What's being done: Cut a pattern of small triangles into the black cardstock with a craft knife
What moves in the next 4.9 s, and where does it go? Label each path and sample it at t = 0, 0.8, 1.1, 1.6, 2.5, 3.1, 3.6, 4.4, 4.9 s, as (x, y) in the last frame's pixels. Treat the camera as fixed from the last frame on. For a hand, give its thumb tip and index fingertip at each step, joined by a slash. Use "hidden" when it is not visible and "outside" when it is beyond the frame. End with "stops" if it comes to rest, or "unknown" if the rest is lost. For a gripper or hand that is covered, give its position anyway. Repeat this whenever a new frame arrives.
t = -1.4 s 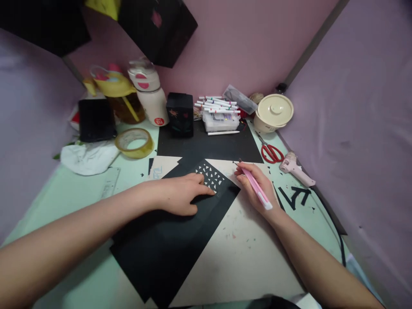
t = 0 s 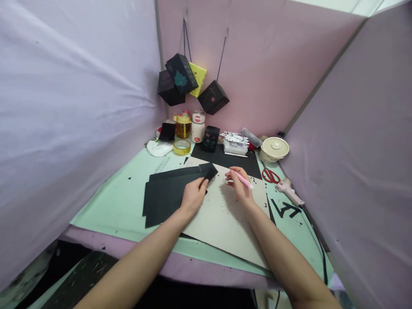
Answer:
pink craft knife: (242, 179) (216, 193) (216, 194) (237, 182) (241, 179) (224, 181) (226, 183) stops
black cardstock with triangle cutouts: (180, 194) (182, 192) (181, 193) (179, 190) (188, 189) (187, 191) (183, 186) stops
left hand: (211, 183)/(208, 181) (203, 177)/(203, 174) (203, 176)/(204, 174) (202, 174)/(202, 172) (217, 192)/(215, 181) (217, 191)/(215, 182) (209, 189)/(210, 178) (212, 187)/(208, 179) (209, 185)/(205, 178)
right hand: (230, 171)/(229, 170) (211, 187)/(207, 187) (213, 187)/(208, 189) (231, 175)/(233, 175) (230, 178)/(236, 175) (219, 191)/(225, 183) (218, 187)/(226, 182) stops

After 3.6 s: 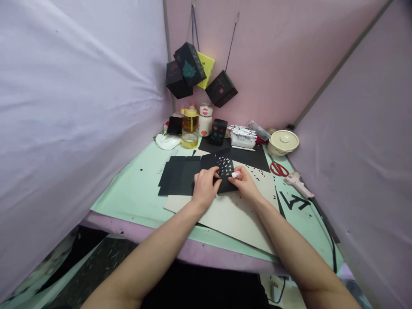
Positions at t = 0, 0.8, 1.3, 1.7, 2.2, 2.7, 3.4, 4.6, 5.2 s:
pink craft knife: (236, 174) (233, 175) (233, 176) (232, 176) (289, 169) (290, 171) (261, 168) (237, 179) (238, 181)
large beige cardboard sheet: (225, 198) (225, 198) (225, 198) (225, 198) (225, 198) (225, 198) (225, 193) (217, 193) (217, 194)
left hand: (218, 180)/(220, 169) (221, 178)/(217, 171) (218, 176)/(214, 170) (210, 166)/(206, 161) (253, 152)/(250, 149) unknown
right hand: (228, 177)/(235, 173) (226, 178)/(233, 174) (227, 178)/(233, 175) (229, 177)/(235, 174) (284, 154)/(279, 164) (287, 155)/(282, 161) (245, 163)/(241, 165) (224, 178)/(225, 181) (223, 180)/(223, 183)

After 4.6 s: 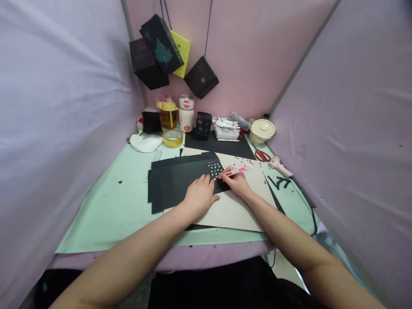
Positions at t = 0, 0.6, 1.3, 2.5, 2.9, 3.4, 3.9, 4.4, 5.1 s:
pink craft knife: (234, 173) (235, 174) (237, 182) (237, 179) (238, 178) (238, 178) (237, 179) (244, 170) (241, 171)
right hand: (221, 174)/(222, 177) (220, 177)/(221, 180) (221, 180)/(223, 183) (221, 178)/(223, 181) (222, 178)/(224, 181) (222, 178)/(224, 181) (221, 179)/(225, 181) (228, 169)/(231, 173) (227, 170)/(231, 173)

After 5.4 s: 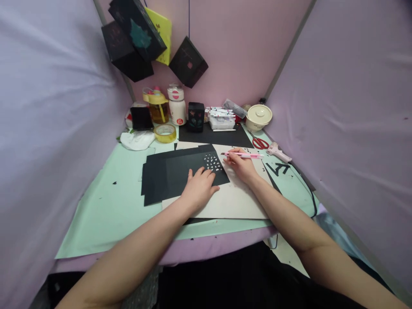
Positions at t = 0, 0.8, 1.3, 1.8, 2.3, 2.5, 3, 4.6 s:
pink craft knife: (243, 154) (234, 145) (232, 146) (235, 150) (247, 139) (256, 137) (263, 140) (259, 148)
black cardstock with triangle cutouts: (184, 175) (186, 174) (185, 172) (182, 175) (181, 179) (182, 178) (190, 177) (201, 164)
left hand: (218, 186)/(216, 178) (212, 186)/(223, 186) (214, 186)/(223, 186) (219, 188)/(215, 160) (206, 182)/(212, 161) (207, 182)/(212, 162) (219, 191)/(223, 173) (171, 155)/(158, 137)
right hand: (228, 153)/(230, 154) (223, 141)/(224, 140) (216, 145)/(216, 147) (221, 145)/(219, 145) (236, 129)/(236, 131) (244, 128)/(241, 130) (251, 130)/(247, 131) (245, 145)/(240, 143)

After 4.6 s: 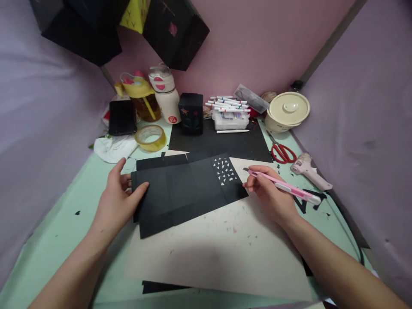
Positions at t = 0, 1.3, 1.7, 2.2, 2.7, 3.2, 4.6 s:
pink craft knife: (282, 185) (259, 190) (257, 188) (257, 189) (253, 198) (254, 199) (255, 196)
black cardstock with triangle cutouts: (192, 191) (186, 185) stops
left hand: (146, 180)/(127, 156) (220, 192)/(227, 184) stops
right hand: (258, 174)/(251, 169) (235, 183)/(234, 183) stops

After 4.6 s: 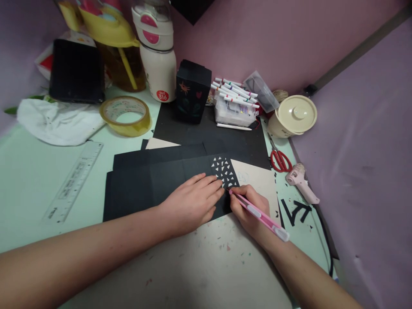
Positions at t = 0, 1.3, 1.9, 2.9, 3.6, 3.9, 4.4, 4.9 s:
pink craft knife: (258, 214) (257, 222) (256, 222) (257, 220) (272, 216) (260, 221) (256, 221) (252, 231)
left hand: (216, 206)/(224, 192) (215, 206)/(223, 191) (216, 206)/(223, 191) (216, 206)/(223, 191) (206, 210)/(218, 199) (204, 210)/(216, 203) (204, 209)/(216, 203) (205, 211)/(219, 199)
right hand: (233, 195)/(231, 195) (233, 198)/(232, 202) (232, 198)/(233, 202) (232, 197)/(231, 199) (239, 200)/(242, 202) (231, 204)/(234, 209) (230, 204)/(231, 209) (229, 206)/(228, 212)

